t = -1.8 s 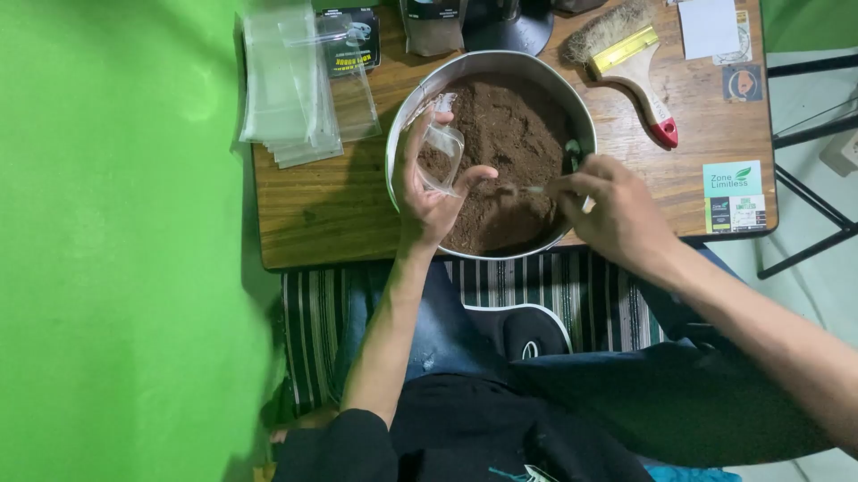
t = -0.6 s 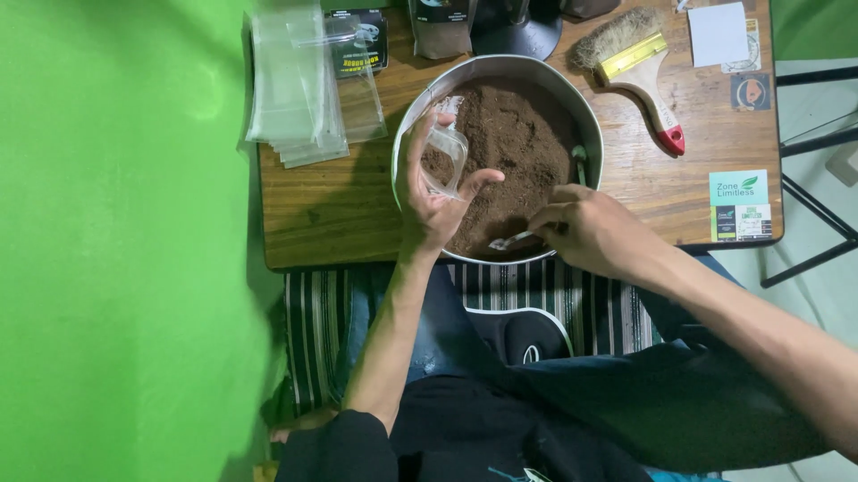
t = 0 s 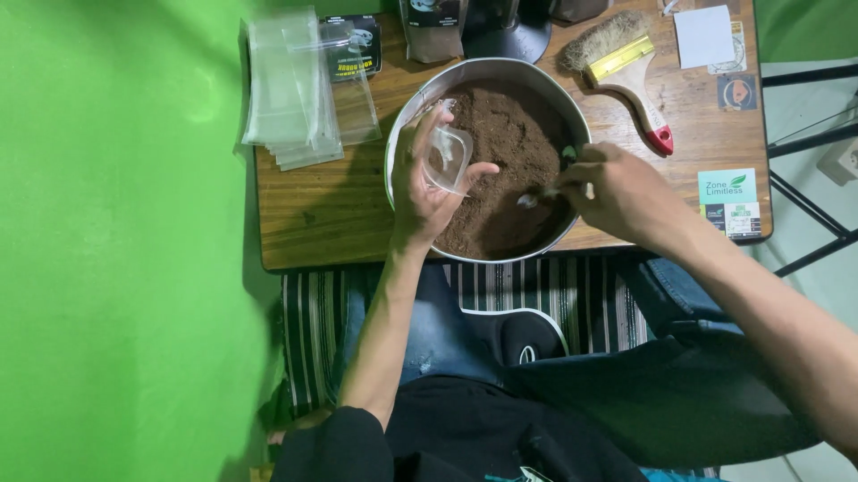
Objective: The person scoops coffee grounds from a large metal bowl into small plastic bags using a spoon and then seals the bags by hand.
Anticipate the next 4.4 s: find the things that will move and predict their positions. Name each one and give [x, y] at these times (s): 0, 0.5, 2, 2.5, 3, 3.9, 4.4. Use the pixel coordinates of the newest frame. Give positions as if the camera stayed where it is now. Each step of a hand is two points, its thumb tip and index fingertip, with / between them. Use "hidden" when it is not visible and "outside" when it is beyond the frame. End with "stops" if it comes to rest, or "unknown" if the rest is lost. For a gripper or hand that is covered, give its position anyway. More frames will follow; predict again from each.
clear plastic zip pouch with coffee grounds: [446, 159] [464, 160] [453, 158] [465, 160] [476, 161] [426, 148] [469, 157]
small metal spoon: [542, 195] [552, 189] [548, 205] [564, 167] [528, 142] [545, 200] [574, 146]
left hand: [501, 176]/[437, 112] [504, 178]/[464, 109] [502, 178]/[446, 109] [506, 183]/[456, 115] [515, 194]/[474, 115] [461, 186]/[410, 96] [512, 196]/[460, 113]
right hand: [568, 194]/[563, 189] [572, 194]/[566, 187] [556, 207]/[548, 207] [602, 165]/[589, 166] [574, 149]/[565, 145] [556, 195]/[543, 201] [619, 143]/[606, 142]

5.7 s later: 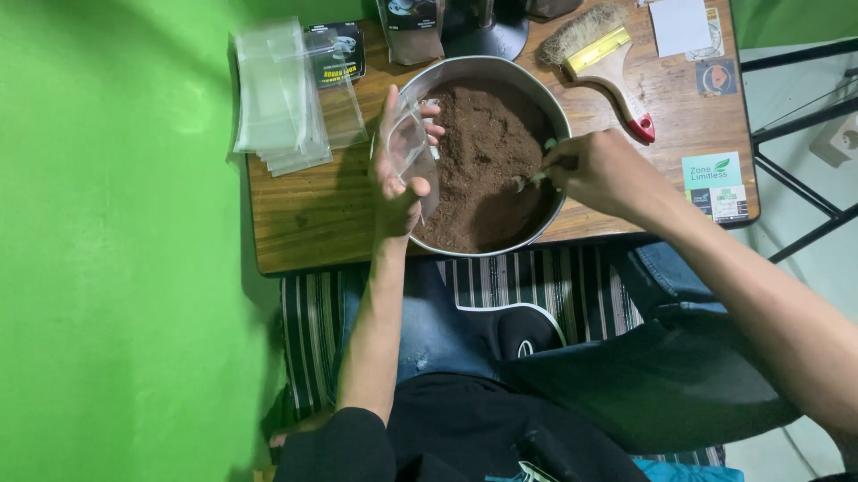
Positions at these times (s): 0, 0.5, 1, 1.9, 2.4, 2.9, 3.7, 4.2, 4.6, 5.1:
clear plastic zip pouch with coffee grounds: [409, 150] [444, 155] [445, 155] [502, 131] [477, 111] [500, 144] [478, 127] [479, 128] [474, 128] [479, 139]
small metal spoon: [535, 178] [525, 124] [533, 105] [513, 194] stops
left hand: [416, 197]/[391, 93] [485, 205]/[432, 113] [476, 206]/[433, 108] [505, 201]/[467, 87] [493, 191]/[474, 141] [482, 189]/[478, 168] [477, 181]/[472, 154] [478, 181]/[472, 142] [471, 174]/[468, 150] [463, 175]/[465, 156]
right hand: [553, 172]/[544, 174] [579, 121]/[570, 119] [584, 104]/[579, 96] [490, 181]/[486, 160] [486, 170]/[486, 163] [492, 185]/[479, 148] [474, 180]/[475, 163] [475, 175]/[477, 160] [476, 187]/[473, 159] [473, 171]/[475, 166]

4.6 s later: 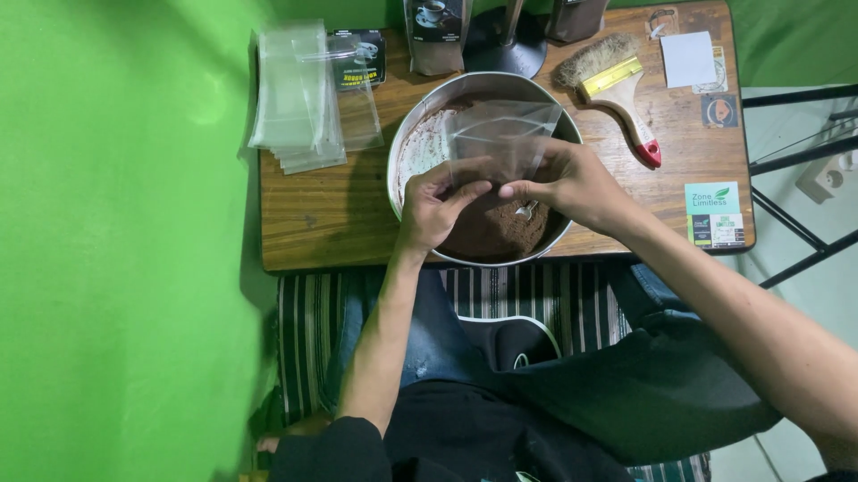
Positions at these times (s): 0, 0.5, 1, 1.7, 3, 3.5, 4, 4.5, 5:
clear plastic zip pouch with coffee grounds: [500, 142] [503, 153] [517, 153] [500, 149] [482, 136] [494, 136] [512, 154] [502, 146] [505, 149]
left hand: [491, 187]/[491, 163] [483, 187]/[487, 168] [504, 199]/[492, 148] [501, 197]/[492, 153] [482, 184]/[472, 137] [501, 198]/[493, 193] [501, 200]/[498, 170] [504, 199]/[497, 179] [499, 195]/[494, 173]
right hand: [498, 199]/[496, 172] [497, 183]/[498, 179] [496, 175]/[497, 166] [502, 199]/[494, 162] [495, 211]/[492, 189] [490, 202]/[503, 183] [506, 186]/[509, 158] [507, 189]/[507, 172] [504, 193]/[514, 178]

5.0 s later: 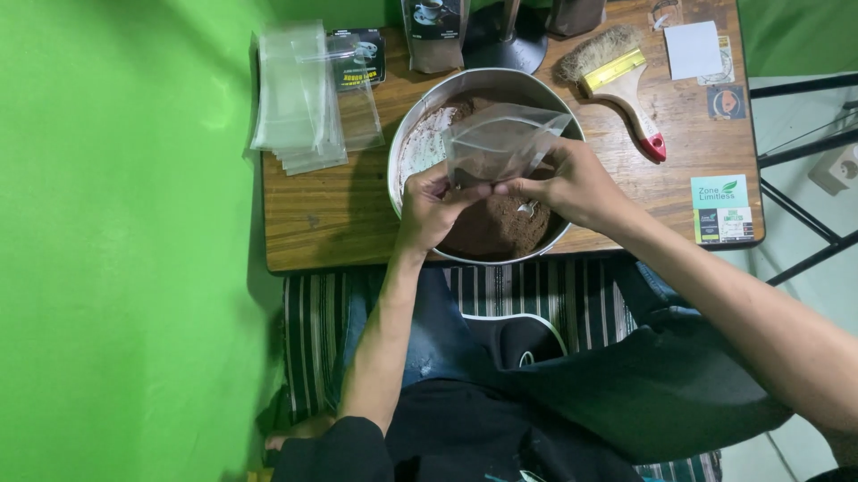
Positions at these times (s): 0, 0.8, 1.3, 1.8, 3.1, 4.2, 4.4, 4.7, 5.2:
clear plastic zip pouch with coffee grounds: [501, 146] [490, 136] [496, 145] [493, 151] [489, 147] [492, 159] [494, 158] [489, 147] [484, 147]
left hand: [497, 192]/[491, 170] [494, 191]/[487, 155] [487, 188]/[486, 166] [485, 179]/[484, 161] [502, 196]/[482, 146] [491, 189]/[481, 166] [491, 194]/[472, 141] [491, 183]/[479, 150] [484, 183]/[476, 155]
right hand: [501, 190]/[512, 174] [498, 182]/[496, 158] [491, 186]/[494, 171] [491, 185]/[494, 177] [501, 140]/[492, 156] [497, 182]/[492, 156] [496, 177]/[497, 160] [496, 173]/[494, 144] [497, 180]/[512, 97]

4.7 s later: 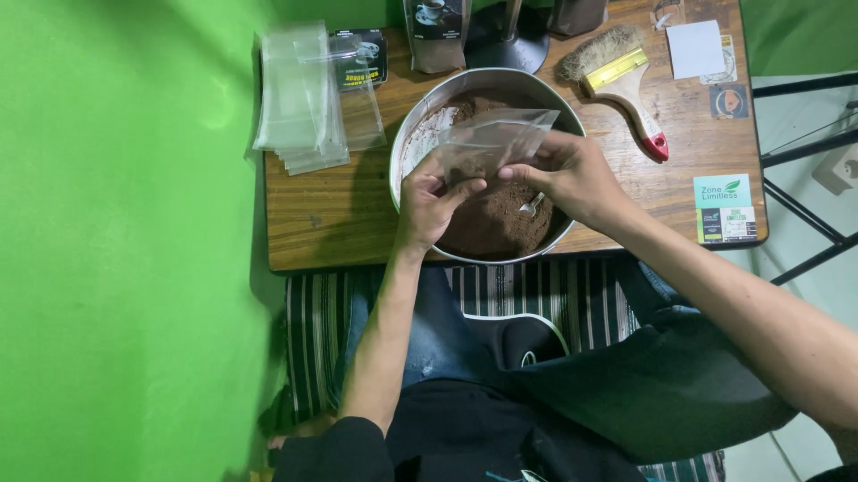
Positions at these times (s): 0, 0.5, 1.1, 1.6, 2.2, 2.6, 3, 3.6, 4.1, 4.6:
clear plastic zip pouch with coffee grounds: [492, 146] [487, 146] [497, 139] [496, 120] [498, 134] [508, 148] [506, 145] [500, 151] [496, 140] [503, 144]
left hand: [494, 183]/[482, 150] [486, 183]/[479, 154] [503, 198]/[476, 135] [509, 197]/[491, 159] [514, 195]/[504, 180] [511, 194]/[503, 178] [503, 191]/[496, 169] stops
right hand: [499, 172]/[497, 143] [500, 179]/[515, 96] [502, 160]/[496, 142] [509, 207]/[503, 177] [517, 193]/[513, 184] [505, 186]/[508, 164] [504, 185]/[508, 175] [510, 181]/[509, 160] [510, 187]/[516, 164] [509, 194]/[519, 172]

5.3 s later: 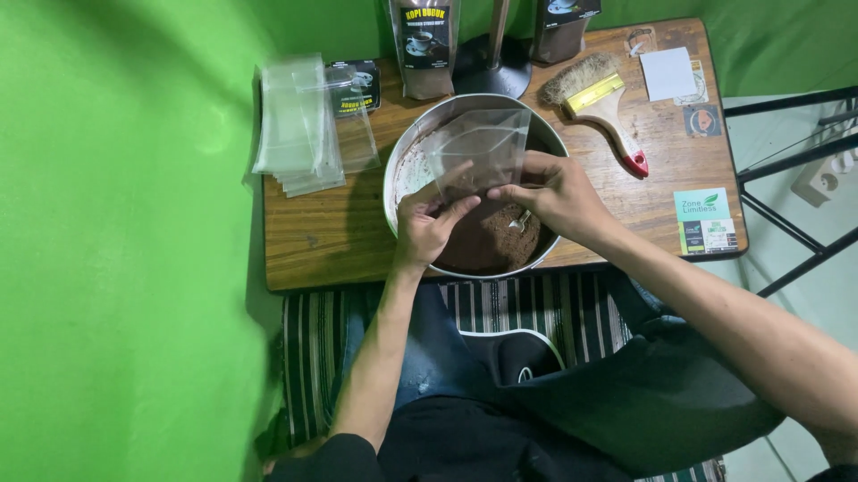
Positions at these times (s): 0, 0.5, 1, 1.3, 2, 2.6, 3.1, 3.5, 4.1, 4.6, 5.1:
clear plastic zip pouch with coffee grounds: [480, 155] [480, 163] [480, 162] [481, 154] [480, 154] [487, 168] [482, 159] [480, 154] [479, 165] [468, 157] [460, 160]
left hand: [480, 201]/[474, 168] [482, 199]/[478, 179] [473, 195]/[472, 174] [466, 194]/[470, 169] [485, 207]/[466, 156] [486, 205]/[477, 181] [486, 206]/[477, 171] [481, 200]/[477, 176] [474, 200]/[471, 181] [461, 189]/[452, 155] [501, 204]/[418, 145]
right hand: [485, 194]/[487, 178] [485, 196]/[487, 180] [484, 203]/[485, 175] [491, 184]/[485, 159] [487, 195]/[478, 167] [489, 210]/[495, 182] [481, 205]/[481, 178] [486, 193]/[486, 177] [481, 206]/[486, 183] [482, 190]/[476, 168] [482, 197]/[467, 170]

